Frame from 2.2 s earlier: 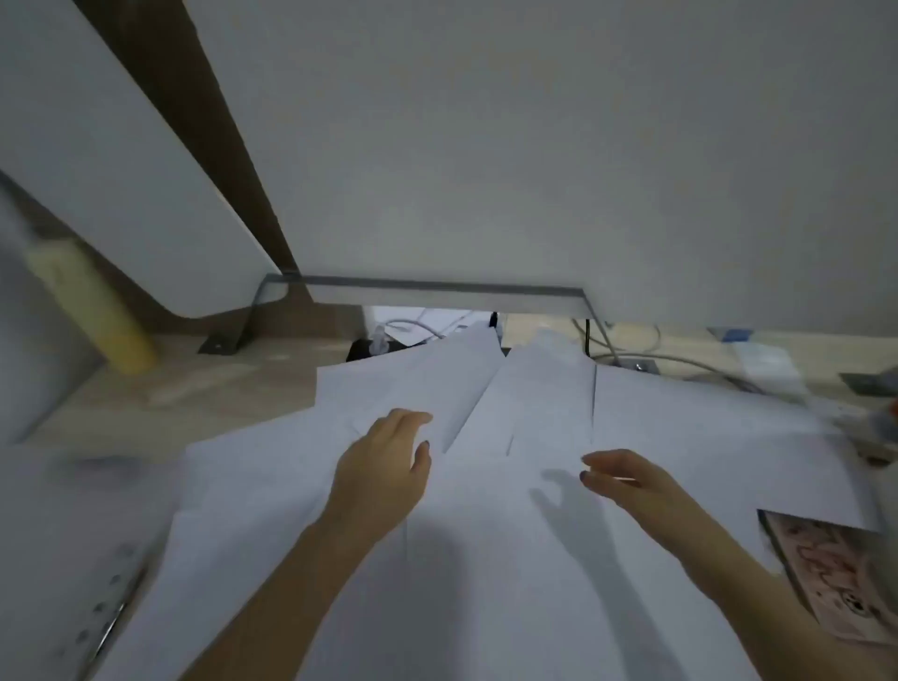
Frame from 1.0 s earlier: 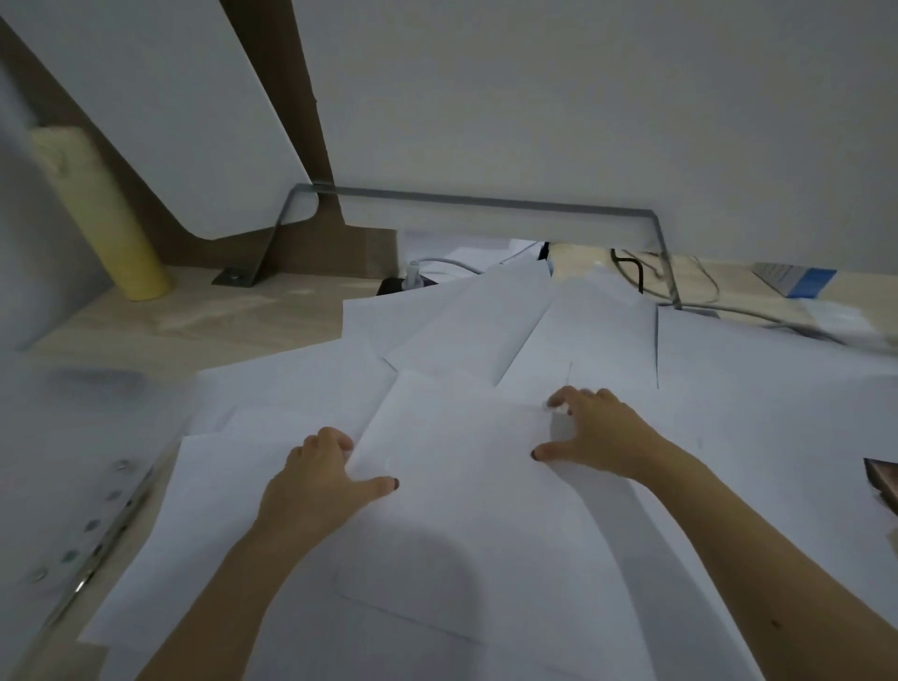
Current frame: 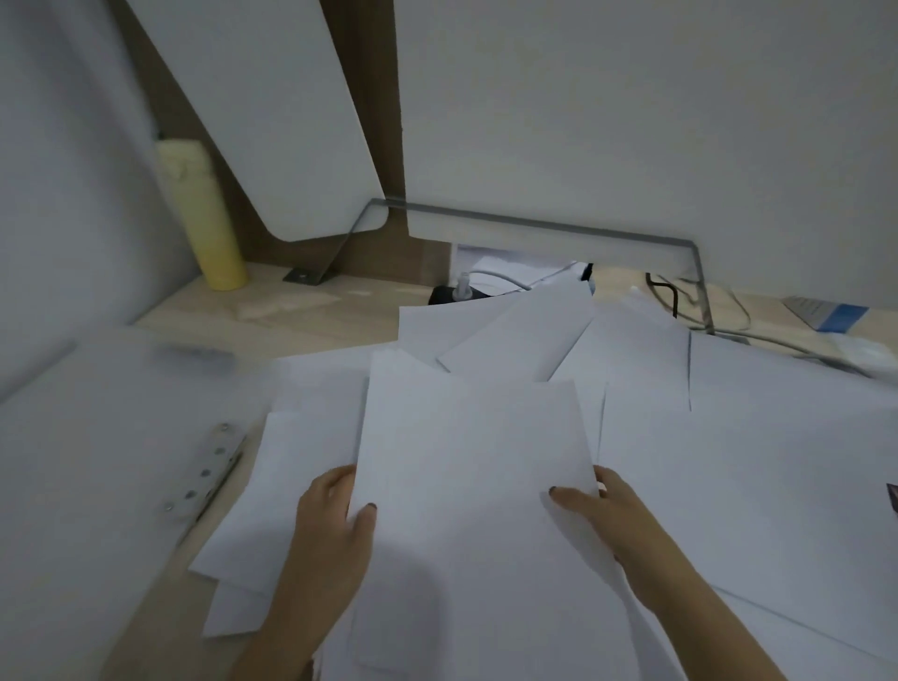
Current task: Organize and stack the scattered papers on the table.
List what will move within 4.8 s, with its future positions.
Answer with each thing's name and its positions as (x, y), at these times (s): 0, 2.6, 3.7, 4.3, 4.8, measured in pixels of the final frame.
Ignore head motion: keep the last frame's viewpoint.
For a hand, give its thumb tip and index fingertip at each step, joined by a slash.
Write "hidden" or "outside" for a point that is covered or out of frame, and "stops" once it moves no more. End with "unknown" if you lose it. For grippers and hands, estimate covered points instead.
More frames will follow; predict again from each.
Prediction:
stack of white paper sheets: (477, 513) (366, 466) (371, 508) (407, 485) (389, 503)
left hand: (372, 498)/(368, 471) (288, 487)/(311, 472) (295, 488)/(318, 478) (300, 467)/(334, 473) (328, 515)/(330, 485)
right hand: (547, 486)/(561, 469) (505, 393)/(488, 404) (704, 334)/(697, 327) (571, 460)/(580, 440) (487, 457)/(500, 441)

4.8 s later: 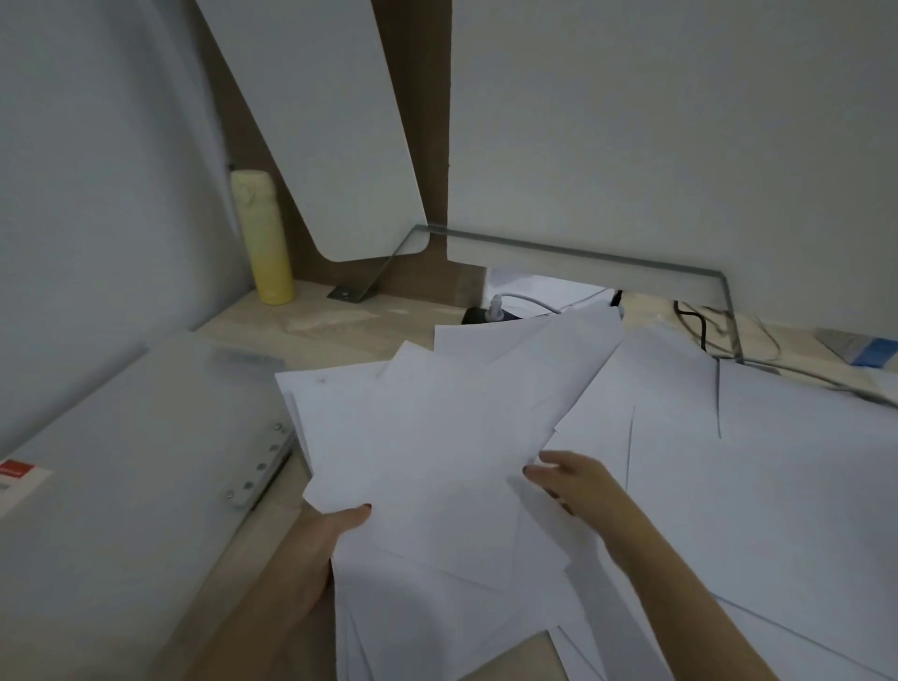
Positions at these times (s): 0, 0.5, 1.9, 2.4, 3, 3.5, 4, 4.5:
stack of white paper sheets: (435, 498) (428, 505) (446, 280) (443, 367) (420, 494) (372, 577) (351, 489) (351, 489)
left hand: (373, 510)/(375, 484) (313, 442)/(353, 453) (365, 319)/(357, 269) (364, 387)/(365, 358) (330, 434)/(325, 421) (378, 555)/(373, 478) (487, 493)/(477, 437) (592, 445)/(549, 408)
right hand: (523, 466)/(534, 453) (497, 436)/(521, 436) (501, 324)/(492, 290) (511, 392)/(490, 342) (492, 487)/(478, 468) (454, 576)/(434, 576) (658, 544)/(632, 531) (888, 580)/outside

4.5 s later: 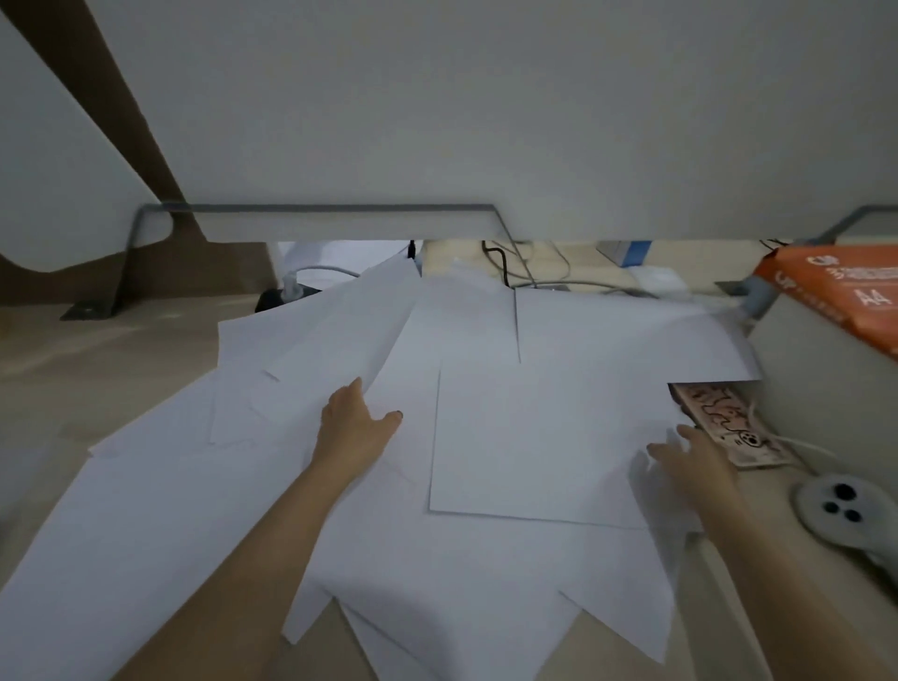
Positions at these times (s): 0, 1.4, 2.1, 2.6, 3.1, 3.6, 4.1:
stack of white paper sheets: (540, 442) (456, 434) (488, 411) (503, 434) (504, 463) (470, 462) (500, 464)
left hand: (400, 409)/(358, 383) (314, 411)/(306, 407) (358, 432)/(368, 421) (416, 446)/(428, 446) (362, 427)/(386, 426) (266, 350)/(281, 332) (424, 402)/(423, 390)
right hand: (646, 446)/(670, 429) (639, 357)/(649, 364) (621, 359)/(611, 356) (537, 522)/(529, 639) (595, 525)/(570, 506) (644, 480)/(641, 473) (603, 409)/(559, 436)

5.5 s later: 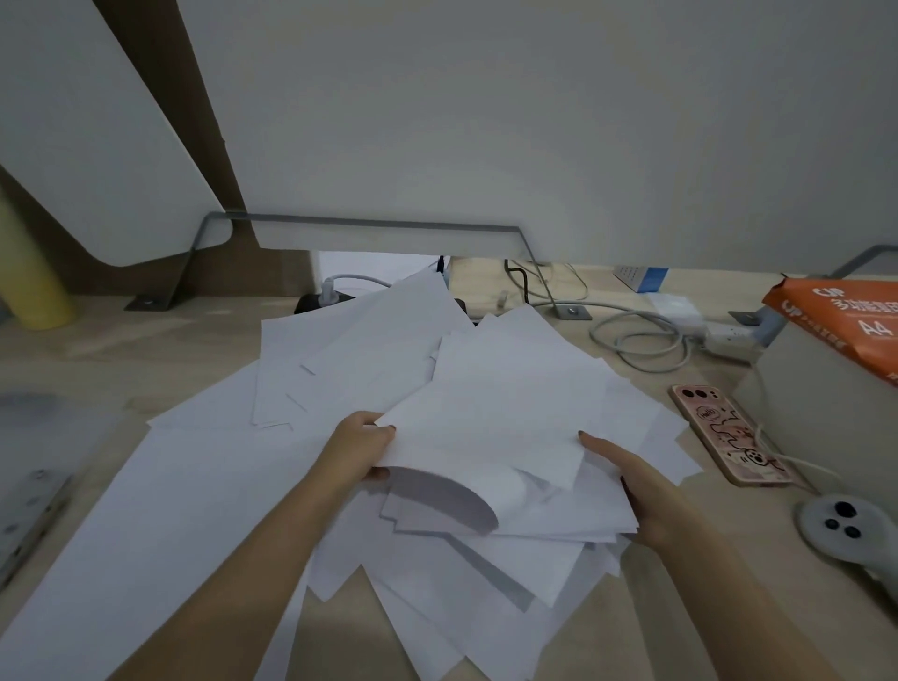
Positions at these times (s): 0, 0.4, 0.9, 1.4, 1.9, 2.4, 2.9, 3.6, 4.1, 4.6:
stack of white paper sheets: (505, 449) (511, 442) (541, 326) (530, 380) (521, 383) (316, 501) (248, 609) (195, 531) stops
stack of white paper sheets: hidden hidden (483, 578) (483, 578) (483, 578) (483, 578) (483, 578) (483, 578) (498, 490) (515, 488)
left hand: (395, 427)/(395, 423) (437, 426)/(424, 412) (461, 316)/(455, 297) (469, 361)/(447, 337) (440, 403)/(423, 385) (136, 449)/(166, 438) (73, 578)/(49, 513) (216, 496)/(198, 436) (436, 450)/(413, 409) (437, 454)/(415, 408)
right hand: (579, 435)/(554, 444) (562, 459)/(552, 438) (591, 398)/(590, 361) (616, 408)/(581, 359) (556, 423)/(557, 416) (370, 514)/(359, 534) (272, 583)/(277, 616) (484, 486)/(462, 477) (626, 485)/(639, 490) (599, 471)/(595, 467)

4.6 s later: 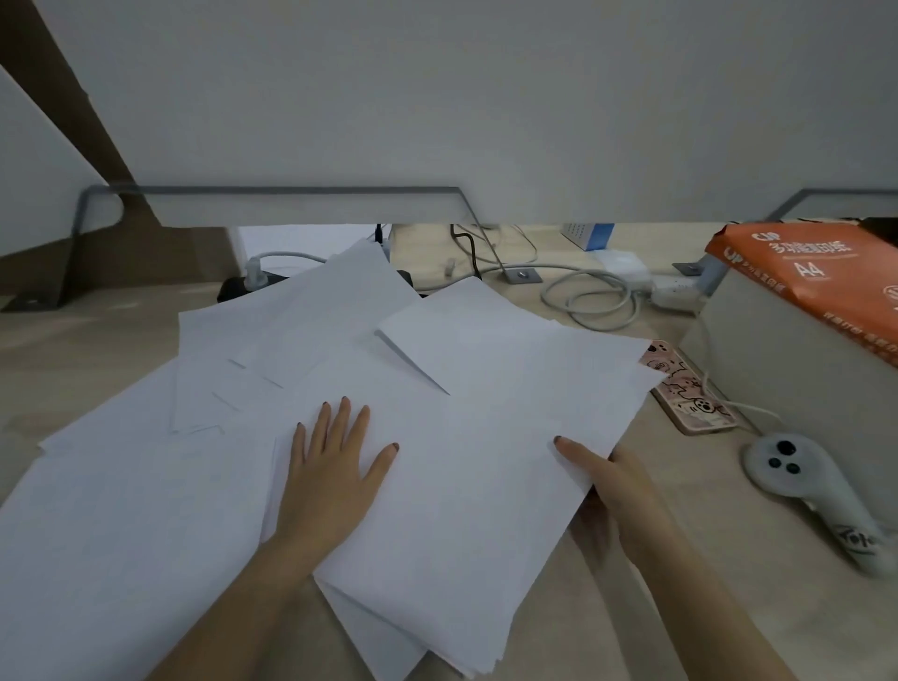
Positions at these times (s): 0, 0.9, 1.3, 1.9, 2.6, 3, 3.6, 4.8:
stack of white paper sheets: (470, 470) (475, 463) (466, 469) (490, 444) (512, 422) (449, 425) (379, 455) (404, 467)
left hand: (387, 441)/(360, 393) (385, 425)/(328, 379) (377, 430)/(335, 386) (399, 399)/(365, 374) (461, 378)/(456, 364) (375, 384)/(385, 382) (266, 424)/(263, 405) (290, 435)/(291, 419)
right hand: (556, 441)/(552, 437) (596, 430)/(643, 383) (493, 421)/(521, 400) (569, 402)/(572, 408) (573, 379)/(581, 386) (509, 401)/(487, 380) (529, 378)/(548, 358) (599, 439)/(620, 415)

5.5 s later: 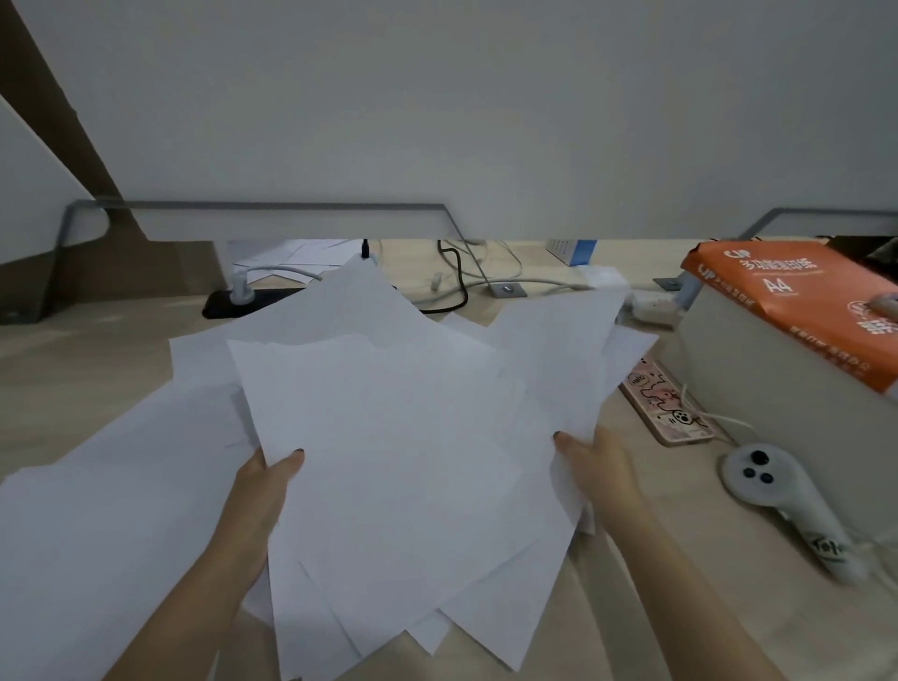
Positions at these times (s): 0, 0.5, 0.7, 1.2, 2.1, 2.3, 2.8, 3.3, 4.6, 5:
stack of white paper sheets: (421, 484) (455, 457) (455, 450) (497, 422) (456, 486) (445, 494) (436, 470) (430, 449) (404, 485) hidden
left hand: (305, 450)/(304, 434) (303, 449)/(302, 434) (304, 453)/(301, 438) (318, 433)/(324, 425) (295, 422)/(302, 423) (306, 437)/(325, 439) (320, 440)/(335, 425) (303, 416)/(321, 411) (310, 442)/(322, 443) unknown
right hand: (562, 433)/(554, 430) (715, 363)/(705, 348) (791, 336)/(785, 317) (629, 412)/(634, 392) (606, 463)/(593, 459) (574, 454)/(562, 450) (558, 442)/(533, 425) (565, 444)/(532, 425) (484, 429)/(470, 429) unknown

